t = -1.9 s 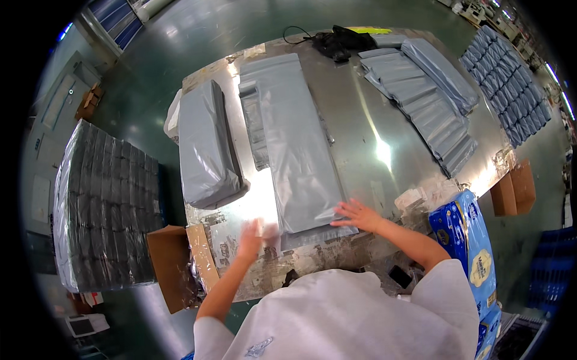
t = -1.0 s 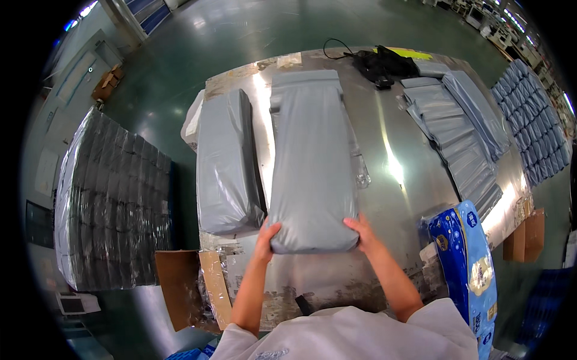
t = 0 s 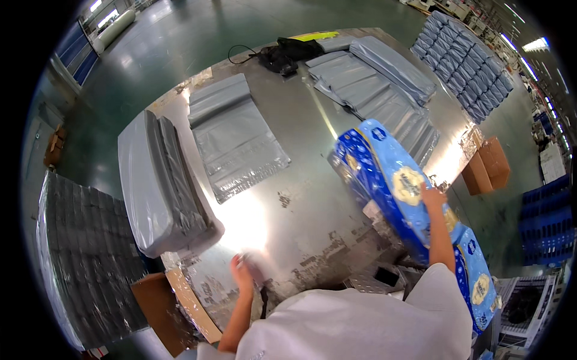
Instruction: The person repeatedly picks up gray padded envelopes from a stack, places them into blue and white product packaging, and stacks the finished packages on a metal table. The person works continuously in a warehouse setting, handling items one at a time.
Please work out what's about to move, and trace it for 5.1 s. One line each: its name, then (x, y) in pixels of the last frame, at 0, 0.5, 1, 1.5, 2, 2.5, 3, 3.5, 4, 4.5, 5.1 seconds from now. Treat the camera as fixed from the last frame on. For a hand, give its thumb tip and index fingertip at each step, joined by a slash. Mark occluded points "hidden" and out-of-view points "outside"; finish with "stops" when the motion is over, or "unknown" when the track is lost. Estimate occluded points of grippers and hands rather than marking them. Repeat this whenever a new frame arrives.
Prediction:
blue tissue pack: (392, 184) (337, 208) (279, 214) (271, 216) (271, 216) (271, 216) (271, 216) hidden hidden hidden hidden
gray plastic mailer bag: (239, 151) (239, 151) (239, 151) (226, 132) (228, 129) (235, 134) (270, 207) (272, 205) (264, 192) stops
left hand: (243, 264)/(239, 258) (302, 226)/(312, 224) (261, 261)/(258, 250) (210, 191)/(206, 181) (210, 161)/(205, 160) (220, 187)/(221, 189) (278, 294)/(275, 292) (280, 304)/(279, 300) (264, 301)/(264, 306) (327, 262)/(326, 259) (322, 264)/(319, 260)
right hand: (423, 187)/(434, 193) (367, 205)/(351, 205) (312, 213)/(303, 213) (268, 145)/(267, 139) (265, 135)/(265, 133) (280, 165)/(282, 165) (337, 267)/(338, 264) (336, 276)/(340, 273) (330, 264)/(337, 267) (329, 260)/(325, 263) (323, 261)/(318, 263)

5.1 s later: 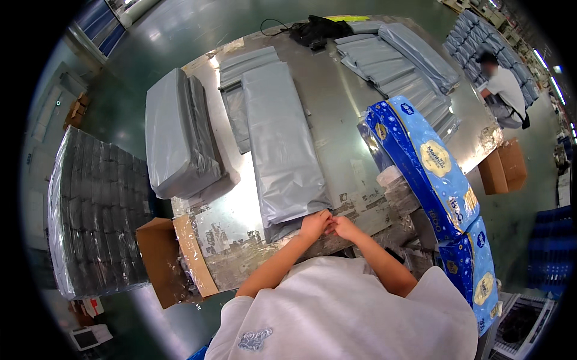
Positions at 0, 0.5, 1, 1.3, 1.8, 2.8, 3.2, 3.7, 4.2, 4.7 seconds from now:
gray plastic mailer bag: (282, 146) (286, 149) (283, 141) (278, 133) (221, 114) (154, 123) stops
blue tissue pack: (424, 166) (424, 166) (424, 166) (424, 166) (424, 166) (397, 163) (352, 159) (303, 166) (296, 185) (296, 185)
gray plastic mailer bag: (236, 119) (236, 119) (236, 119) (236, 119) (236, 119) (236, 119) (236, 119) (236, 119) (236, 119) (259, 96)
left hand: (330, 225)/(327, 220) (189, 294)/(183, 290) (256, 223)/(263, 217) (259, 190)/(261, 191) (194, 178)/(197, 169) (276, 210)/(275, 205) (320, 183)/(329, 187) (277, 220)/(280, 211) (237, 139)/(236, 128) (244, 131)/(244, 122)
right hand: (331, 224)/(326, 225) (352, 218)/(347, 208) (341, 204)/(333, 200) (321, 173)/(317, 177) (261, 147)/(261, 140) (428, 173)/(439, 180) (382, 181)/(367, 182) (335, 189)/(329, 187) (326, 148)/(330, 149) (298, 106)/(297, 104)

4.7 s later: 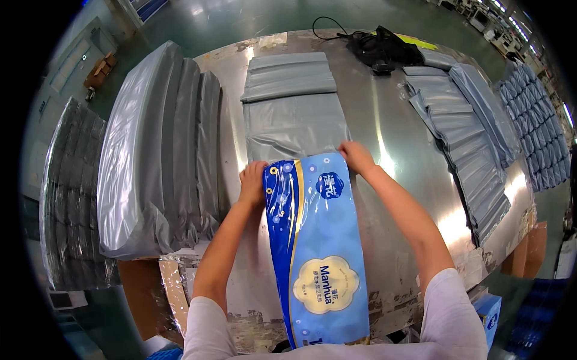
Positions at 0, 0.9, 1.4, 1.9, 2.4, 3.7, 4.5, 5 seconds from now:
gray plastic mailer bag: (296, 128) (315, 253) (312, 209) (312, 209) (311, 185) (100, 144) stops
blue tissue pack: (488, 319) (488, 319) (488, 319) (488, 319) (488, 319) (488, 319) (418, 291) (404, 321)
left hand: (265, 175)/(267, 163) (287, 337)/(285, 333) (280, 340)/(276, 344) (190, 315)/(174, 303) (262, 267)/(266, 268) (88, 248)/(95, 233) (344, 273)/(350, 271) (320, 314)/(325, 277)
right hand: (346, 154)/(345, 151) (364, 328)/(364, 323) (359, 328)/(363, 332) (386, 294)/(380, 286) (362, 258)/(357, 259) (263, 231)/(271, 200) (422, 275)/(407, 265) (411, 252)/(389, 244)

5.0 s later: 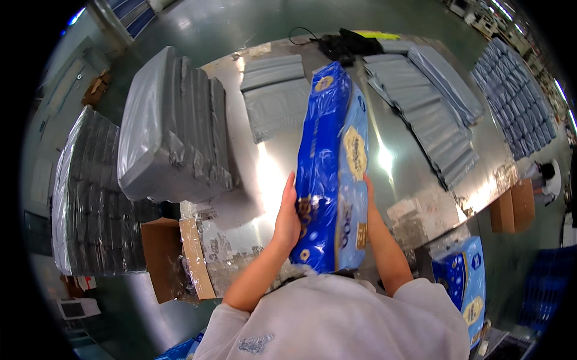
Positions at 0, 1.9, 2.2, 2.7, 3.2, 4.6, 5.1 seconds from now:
blue tissue pack: (332, 171) (312, 270) (311, 239) hidden hidden hidden hidden
gray plastic mailer bag: (275, 110) (299, 181) (297, 154) (299, 161) (306, 159) (295, 151) (295, 134)
left hand: (290, 188)/(295, 176) (280, 267)/(280, 263) (277, 232)/(276, 229) (278, 283)/(276, 291) (335, 232)/(337, 224) (191, 267)/(187, 265) (262, 207)/(266, 203)
right hand: (363, 174)/(346, 171) (349, 256)/(349, 252) (338, 227)/(339, 223) (347, 254)/(351, 254) (342, 234)/(339, 238) (353, 210)/(345, 192) (339, 198)/(336, 194)

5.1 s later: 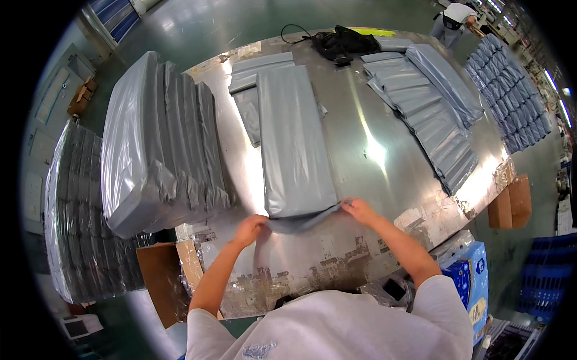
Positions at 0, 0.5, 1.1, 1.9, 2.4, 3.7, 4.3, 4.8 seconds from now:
gray plastic mailer bag: (295, 146) (294, 133) (98, 125) (101, 143) stops
blue tissue pack: (469, 283) (469, 283) (469, 283) (465, 289) (473, 291) (394, 198) (299, 246) (299, 246)
gray plastic mailer bag: (248, 117) (248, 117) (248, 117) (275, 106) (273, 129) (277, 149) (277, 149) (266, 138)
left hand: (264, 226)/(268, 221) (269, 177)/(272, 174) (63, 208)/(79, 191) (248, 146)/(232, 145) (249, 173)/(238, 169) (362, 193)/(367, 184) (239, 234)/(237, 222) (253, 181)/(249, 172)
right hand: (344, 212)/(340, 207) (333, 168)/(324, 171) (115, 137)/(137, 108) (443, 297)/(465, 267) (443, 263)/(445, 266) (414, 208)/(395, 202) (346, 277)/(348, 274) (315, 153)/(316, 150)

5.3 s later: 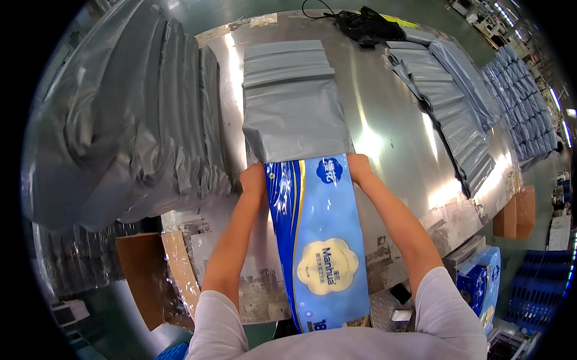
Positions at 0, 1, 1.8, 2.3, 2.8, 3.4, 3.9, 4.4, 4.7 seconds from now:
gray plastic mailer bag: (296, 121) (303, 169) (309, 159) (299, 142) (308, 128) hidden hidden hidden hidden
blue tissue pack: (480, 286) (480, 286) (480, 286) (480, 286) (480, 286) (480, 286) (480, 286) (484, 303) (478, 266)
left hand: (262, 170)/(261, 171) (269, 301)/(270, 307) (267, 265)/(283, 255) (261, 224)/(266, 224) (271, 186)/(268, 171) unknown
right hand: (345, 166)/(347, 163) (362, 282)/(368, 290) (363, 251)/(347, 247) (352, 211)/(348, 215) (359, 180)/(344, 181) unknown

